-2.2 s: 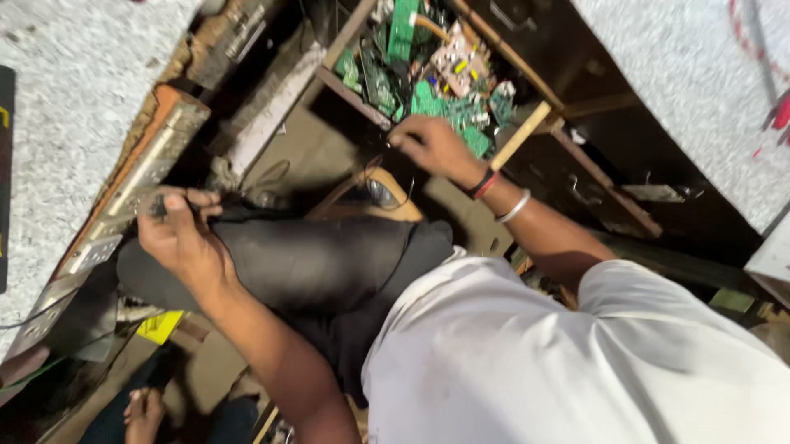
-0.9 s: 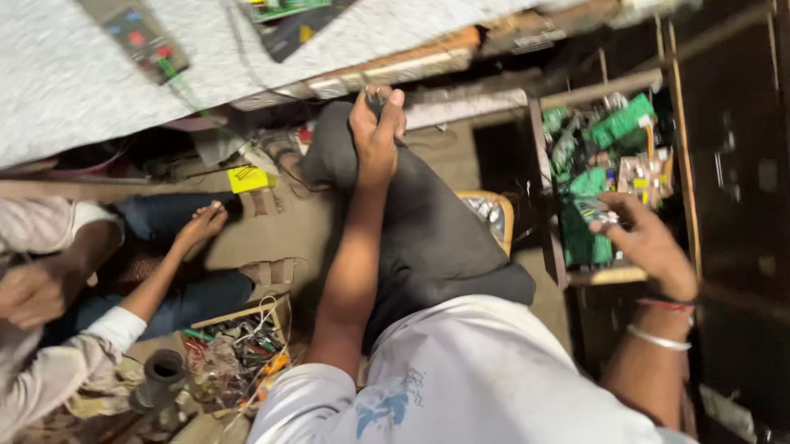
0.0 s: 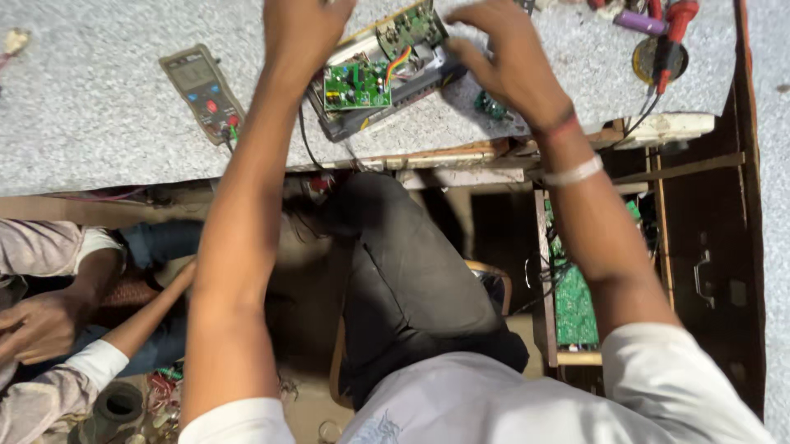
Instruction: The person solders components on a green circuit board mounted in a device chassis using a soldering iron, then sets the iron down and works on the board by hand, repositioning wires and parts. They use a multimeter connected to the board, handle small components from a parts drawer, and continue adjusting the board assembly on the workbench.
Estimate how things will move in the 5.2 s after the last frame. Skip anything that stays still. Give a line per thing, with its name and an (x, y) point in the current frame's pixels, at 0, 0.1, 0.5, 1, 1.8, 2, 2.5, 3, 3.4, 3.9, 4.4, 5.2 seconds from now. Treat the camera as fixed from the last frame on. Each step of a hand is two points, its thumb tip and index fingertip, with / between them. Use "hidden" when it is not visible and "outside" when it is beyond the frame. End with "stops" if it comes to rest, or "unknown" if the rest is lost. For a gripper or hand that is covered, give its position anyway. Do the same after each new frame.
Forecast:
black power plug with cord: (389, 81) (385, 67) (371, 10) (370, 6) (386, 22) (393, 15) hidden hidden hidden (402, 30) (382, 61) (387, 71)
green power supply board with coloured wires: (357, 85) (357, 85) (357, 85) (357, 85) (357, 85) (357, 85) (334, 78) (332, 76) (330, 74) (321, 77) stops
olive green main circuit board: (410, 30) (402, 23) (398, 7) (402, 7) (413, 1) (414, 13) (415, 13) (411, 14) (412, 11) (394, 16) stops
left hand: outside (381, 11)/outside (381, 54)/(358, 22) (384, 54)/(360, 30) (420, 42)/(391, 36) (402, 40)/(387, 14) (393, 43)/(396, 26) (403, 37)/(397, 27) (395, 39)/(396, 30) (428, 51)/(402, 24) (408, 63)/(393, 36) (404, 50)/(393, 32)
right hand: (455, 52)/(454, 27) (429, 43)/(416, 21) (406, 45)/(396, 41) (411, 43)/(410, 30) (423, 37)/(413, 19) (431, 23)/(430, 17) (419, 42)/(432, 49) (417, 42)/(433, 46) (416, 41)/(439, 46) (434, 28)/(440, 23) (416, 55)/(414, 41) (413, 51)/(421, 33)

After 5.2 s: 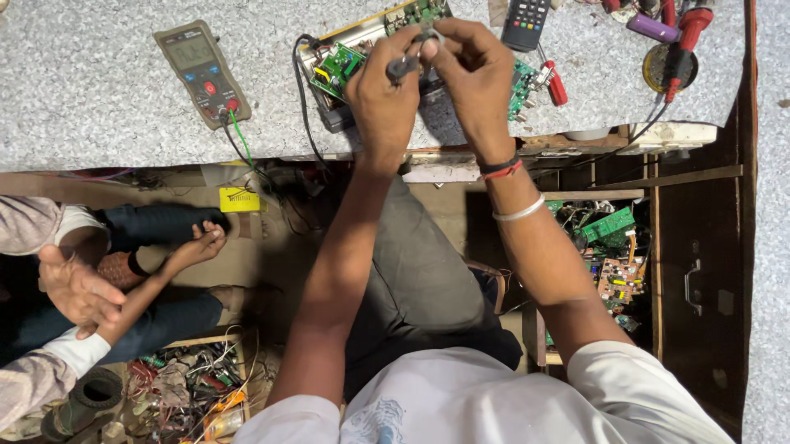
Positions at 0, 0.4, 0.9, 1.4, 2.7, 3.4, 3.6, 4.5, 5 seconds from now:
black power plug with cord: (402, 67) (412, 80) (394, 84) (392, 81) (386, 79) (382, 79) (431, 156) (429, 170) (426, 169)
olive green main circuit board: (413, 16) (413, 16) (400, 26) (398, 25) (391, 28) (400, 13) (391, 23) stops
left hand: (421, 47)/(412, 27) (432, 89)/(412, 61) (397, 77)/(394, 60) (394, 74)/(393, 56) (396, 77)/(391, 51) (399, 69)/(381, 69) (445, 139)/(427, 141) (444, 155)/(429, 156) (440, 153)/(426, 155)
right hand: (429, 48)/(438, 29) (449, 23)/(448, 15) (433, 29)/(427, 24) (429, 32)/(425, 29) (424, 51)/(405, 27) (409, 34)/(408, 22) (414, 42)/(415, 28) (416, 40)/(410, 34) (416, 43)/(406, 39)

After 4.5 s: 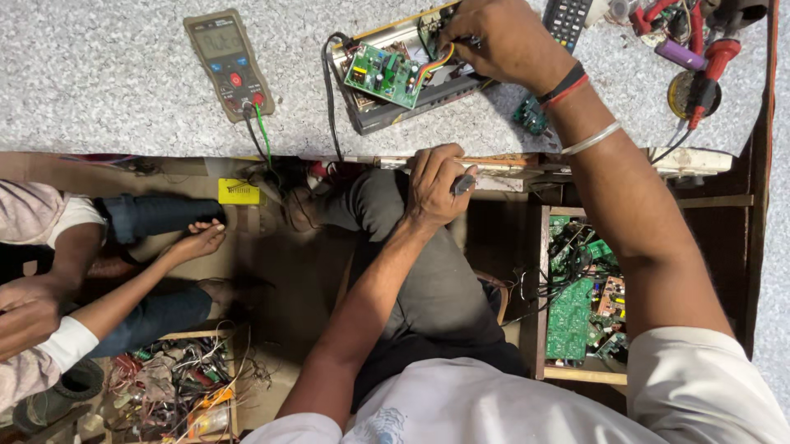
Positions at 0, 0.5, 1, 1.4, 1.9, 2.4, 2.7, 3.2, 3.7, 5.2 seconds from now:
black power plug with cord: (462, 185) (460, 184) (454, 196) (472, 191) (626, 204) (645, 206) (650, 198) (663, 206) (651, 207) (651, 207)
olive green main circuit board: (433, 32) (431, 34) (435, 45) (456, 53) stops
left hand: (475, 169)/(461, 170) (471, 168)/(458, 169) (470, 185)/(455, 186) (488, 197)/(500, 182) (553, 215)/(553, 198) (549, 209)/(553, 194) (547, 210)/(550, 196) (542, 211)/(545, 198) (472, 189)/(512, 197) (476, 186)/(510, 198)
right hand: (457, 51)/(452, 45) (457, 54)/(447, 50) (462, 71)/(448, 61) (515, 224)/(513, 210) (629, 217)/(619, 219) (653, 207)/(643, 201) (656, 203)/(644, 200) (668, 213)/(677, 206) (460, 208)/(466, 193) (471, 203)/(477, 178)

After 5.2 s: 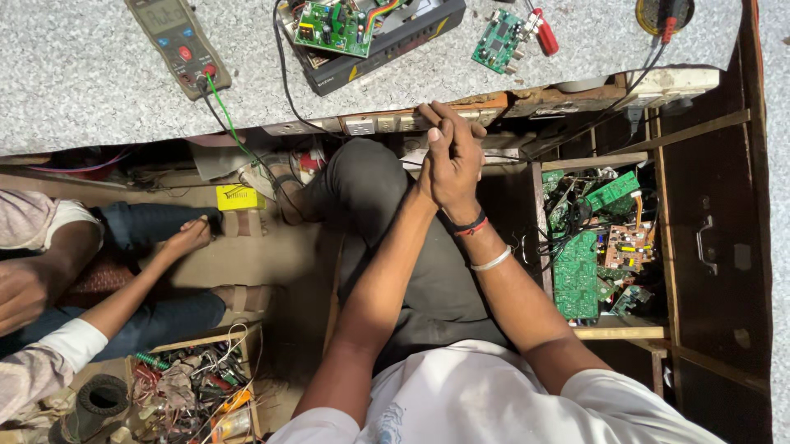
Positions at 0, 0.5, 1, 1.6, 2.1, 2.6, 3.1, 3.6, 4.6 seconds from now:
left hand: (444, 121)/(483, 130) (445, 118)/(484, 126) (444, 123)/(481, 133) (446, 123)/(480, 133) (502, 160)/(497, 151) (505, 153)/(499, 149) (513, 141)/(508, 135) unknown
right hand: (434, 130)/(438, 104) (436, 127)/(440, 103) (436, 129)/(440, 105) (437, 127)/(439, 103) (635, 129)/(649, 120) (628, 114)/(645, 110) (550, 128)/(556, 120) outside outside

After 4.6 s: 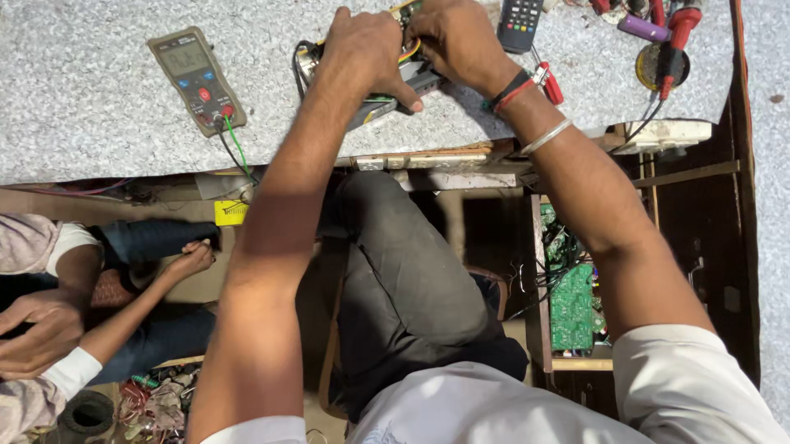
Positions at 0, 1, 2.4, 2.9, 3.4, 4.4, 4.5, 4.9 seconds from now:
small green circuit board with metal jacks: (490, 104) (512, 94) (453, 53) (454, 51) (455, 53) (459, 45) (458, 45) (454, 51)
olive green main circuit board: hidden (429, 44) (413, 14) stops
open black set-top box chassis: (380, 74) (391, 48) stops
left hand: (414, 114)/(382, 60) (411, 45)/(404, 40) (407, 63)/(423, 42) (404, 63)/(421, 39) (412, 66)/(425, 41) (423, 58)/(431, 39) (412, 51)/(422, 34) (409, 51)/(423, 37)
right hand: (421, 50)/(414, 39) (499, 130)/(539, 64) (481, 27)/(453, 24) (485, 27)/(455, 26) (484, 22)/(456, 27) (497, 12)/(464, 21) (496, 14)/(463, 22) (488, 24)/(459, 22)

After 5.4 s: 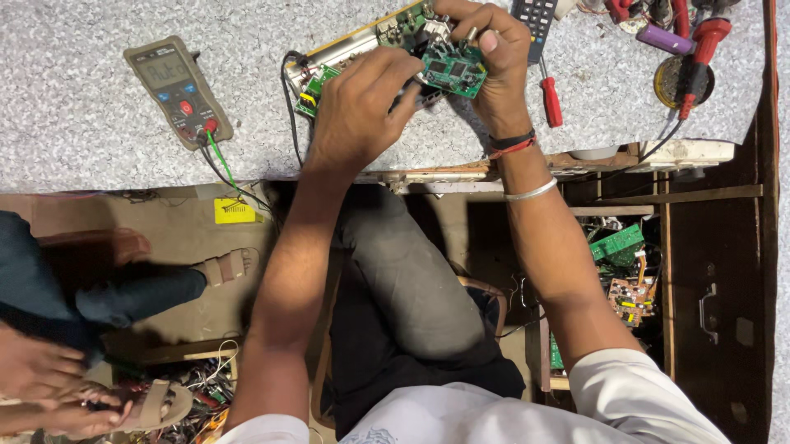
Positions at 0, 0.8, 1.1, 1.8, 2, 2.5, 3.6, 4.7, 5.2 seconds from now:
small green circuit board with metal jacks: (452, 70) (450, 69) (455, 67) (456, 63) (458, 62) hidden (396, 12) (397, 17) (394, 5)
green power supply board with coloured wires: (317, 92) (312, 91) (318, 92) (323, 93) (324, 93) (362, 107) (308, 91) (309, 86) (307, 84)
left hand: (416, 92)/(417, 63) (405, 75)/(412, 60) (411, 79)/(419, 61) (423, 80)/(425, 67) (426, 81)/(427, 70) (369, 38)/(341, 39) (376, 47)/(372, 11) (377, 51)/(376, 27) (382, 39)/(374, 17)
right hand: (489, 41)/(458, 40) (488, 45)/(457, 37) (496, 38)/(461, 37) (501, 30)/(463, 36) (501, 29)/(463, 37) outside/(466, 4) (427, 45)/(425, 36) (429, 29)/(430, 17) (427, 28)/(418, 10)

